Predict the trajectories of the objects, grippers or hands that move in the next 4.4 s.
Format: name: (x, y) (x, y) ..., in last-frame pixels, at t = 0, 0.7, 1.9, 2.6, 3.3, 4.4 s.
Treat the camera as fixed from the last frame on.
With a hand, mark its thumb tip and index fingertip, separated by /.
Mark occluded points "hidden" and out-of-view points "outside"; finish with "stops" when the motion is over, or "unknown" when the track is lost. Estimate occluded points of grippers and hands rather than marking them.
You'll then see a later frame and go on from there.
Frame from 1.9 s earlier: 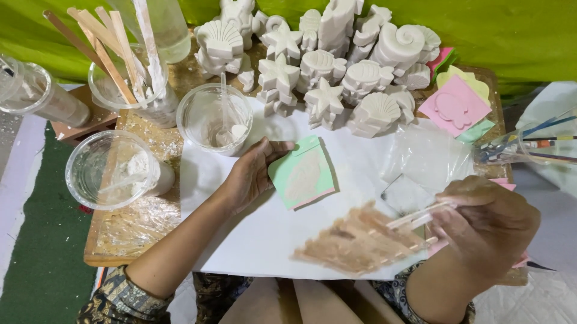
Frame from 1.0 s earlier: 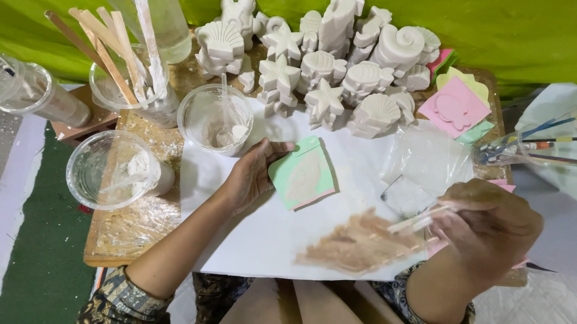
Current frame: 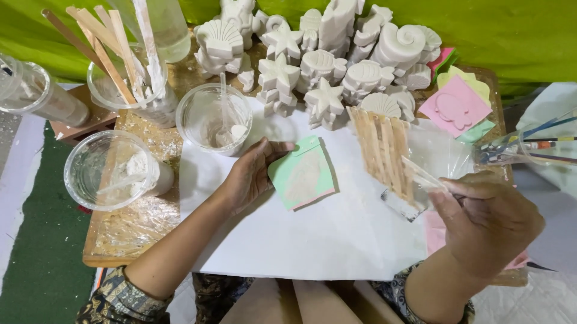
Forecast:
woven popsicle-stick fan: (383, 155) (347, 251) (350, 262) (360, 168) (347, 180) (370, 153)
right hand: (432, 185)/(454, 184) (430, 230)/(447, 212) (429, 219)/(444, 205) (428, 180)/(451, 184) (420, 215)/(433, 205) (422, 185)/(441, 188)

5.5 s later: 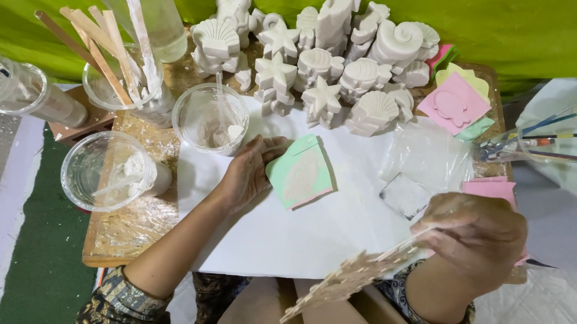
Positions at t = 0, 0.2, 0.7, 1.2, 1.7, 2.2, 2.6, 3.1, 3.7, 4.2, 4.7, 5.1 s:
woven popsicle-stick fan: (347, 279) (370, 150) (350, 202) (332, 229) (370, 154) (342, 232) (376, 151) (357, 172) (377, 154) (351, 190) (349, 259) (377, 155)
right hand: (415, 239)/(434, 218) (420, 194)/(437, 194) (438, 193)/(456, 195) (419, 231)/(431, 216) (427, 181)/(445, 187) (418, 211)/(434, 202) (425, 187)/(452, 178) (429, 182)/(467, 170) (437, 179)/(473, 167) (437, 187)/(474, 170) (429, 212)/(462, 178) (438, 175)/(479, 164)

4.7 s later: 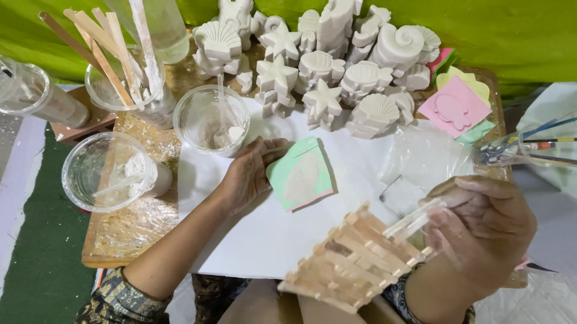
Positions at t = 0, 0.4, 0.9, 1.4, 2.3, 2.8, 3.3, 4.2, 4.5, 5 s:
woven popsicle-stick fan: (350, 261) (378, 156) (347, 205) (354, 255) (359, 181) (351, 223) (342, 233) (359, 247) (352, 228) (352, 238)
right hand: (430, 214)/(463, 180) (439, 177)/(480, 166) (429, 188)/(469, 169) (429, 208)/(466, 176) (435, 181)/(475, 169) (431, 190)/(469, 171) (437, 216)/(466, 180) (447, 203)/(480, 184) (442, 192)/(479, 177) (438, 207)/(468, 178)

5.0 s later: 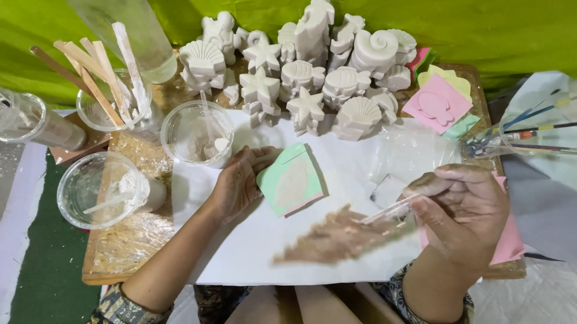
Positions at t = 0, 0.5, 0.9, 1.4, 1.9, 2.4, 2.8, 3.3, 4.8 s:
woven popsicle-stick fan: (338, 238) (339, 186) (344, 191) (359, 218) (376, 270) (381, 255) (392, 249) (413, 255) (413, 255)
pink rectangular sheet: (507, 229) (507, 229) (507, 229) (507, 229) (507, 229) (507, 229) (507, 229) (527, 226) (473, 218)
left hand: (247, 146)/(273, 152) (252, 149)/(284, 162) (255, 152)/(289, 162) (252, 157)/(286, 164) (248, 154)/(284, 161) (253, 160)/(276, 156) (261, 174)/(269, 160) (272, 184)/(259, 163) (272, 185)/(275, 186)
right hand: (416, 202)/(442, 172) (408, 195)/(436, 168) (414, 169)/(441, 157) (446, 211)/(455, 202) (385, 315)/(390, 319) (371, 297)/(369, 303) (376, 296)/(369, 294) (510, 248)/(548, 246) (465, 224)/(444, 195)

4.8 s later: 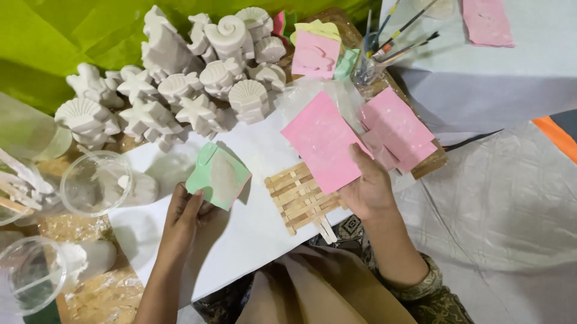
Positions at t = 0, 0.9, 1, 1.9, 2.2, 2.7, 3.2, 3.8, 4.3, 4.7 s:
mint green mold with plaster: (218, 176) (224, 174) (223, 175) (258, 168) (250, 172) (246, 182) (255, 179) (346, 157) (411, 123) (414, 125)
pink rectangular sheet: (326, 141) (220, 172) (219, 172) (219, 169) (236, 191) (236, 200) (255, 192) (355, 167) (419, 134) (418, 135)
left hand: (196, 194)/(202, 193) (227, 205)/(224, 208) (226, 205)/(223, 208) (252, 197)/(255, 179) (210, 197)/(185, 171) (190, 196)/(215, 187) (241, 184)/(242, 188) (328, 159)/(325, 169) (404, 109)/(384, 103) (415, 103)/(399, 94)
right hand: (355, 146)/(334, 131) (226, 205)/(228, 165) (225, 206)/(224, 165) (303, 176)/(260, 164) (272, 182)/(246, 162) (270, 191)/(254, 171) (285, 179)/(276, 165) (379, 162)/(371, 151) (437, 138)/(438, 127) (428, 141)/(437, 130)

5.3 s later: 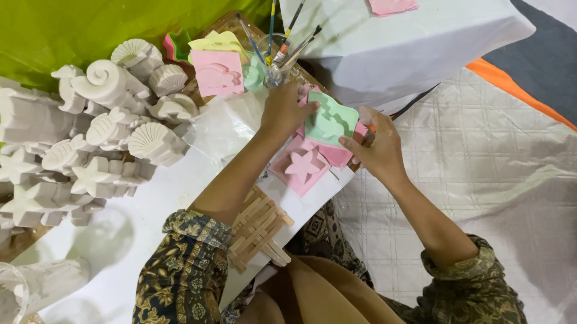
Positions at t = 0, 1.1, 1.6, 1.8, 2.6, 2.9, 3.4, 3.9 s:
woven popsicle-stick fan: (254, 228) (249, 221) (247, 221) (245, 229) outside outside outside outside
pink rectangular sheet: (334, 135) (321, 135) stops
small white square with dark edges: hidden (243, 169) (223, 138) stops
left hand: (318, 104)/(305, 92) (228, 261)/(200, 232) (244, 276)/(236, 256) (240, 283)/(236, 271) outside outside outside outside
right hand: (342, 139)/(364, 112) (250, 164)/(249, 158) (227, 165)/(216, 141) (225, 222)/(212, 194) (159, 305)/(141, 280) (150, 259)/(136, 222) (127, 281)/(105, 244) (137, 296)/(109, 268)

